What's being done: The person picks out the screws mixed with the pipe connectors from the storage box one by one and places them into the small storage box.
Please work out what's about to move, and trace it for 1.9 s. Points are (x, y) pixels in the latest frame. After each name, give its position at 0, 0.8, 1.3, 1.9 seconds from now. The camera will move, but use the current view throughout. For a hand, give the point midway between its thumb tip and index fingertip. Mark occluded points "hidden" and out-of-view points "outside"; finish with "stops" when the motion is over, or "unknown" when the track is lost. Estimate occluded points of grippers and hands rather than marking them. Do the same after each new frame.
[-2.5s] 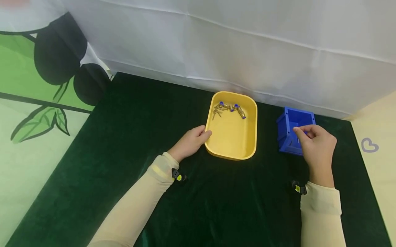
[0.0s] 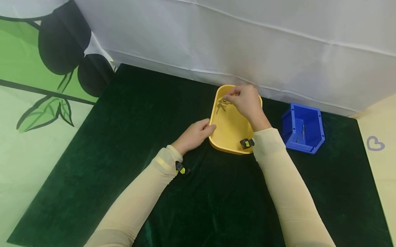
right hand: (220, 98) (212, 107) stops

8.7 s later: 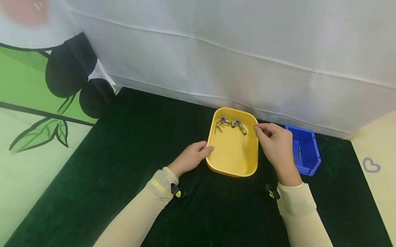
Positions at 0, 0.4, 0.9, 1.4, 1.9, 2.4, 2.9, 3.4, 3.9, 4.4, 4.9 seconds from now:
small metal screw: hidden hidden hidden hidden hidden hidden hidden (222, 134) (226, 128) (236, 123) (245, 120)
right hand: (249, 127) (236, 120) (230, 117) (227, 112) (220, 118) (218, 127) (218, 132) (218, 134) (224, 129) (232, 123) (240, 122)

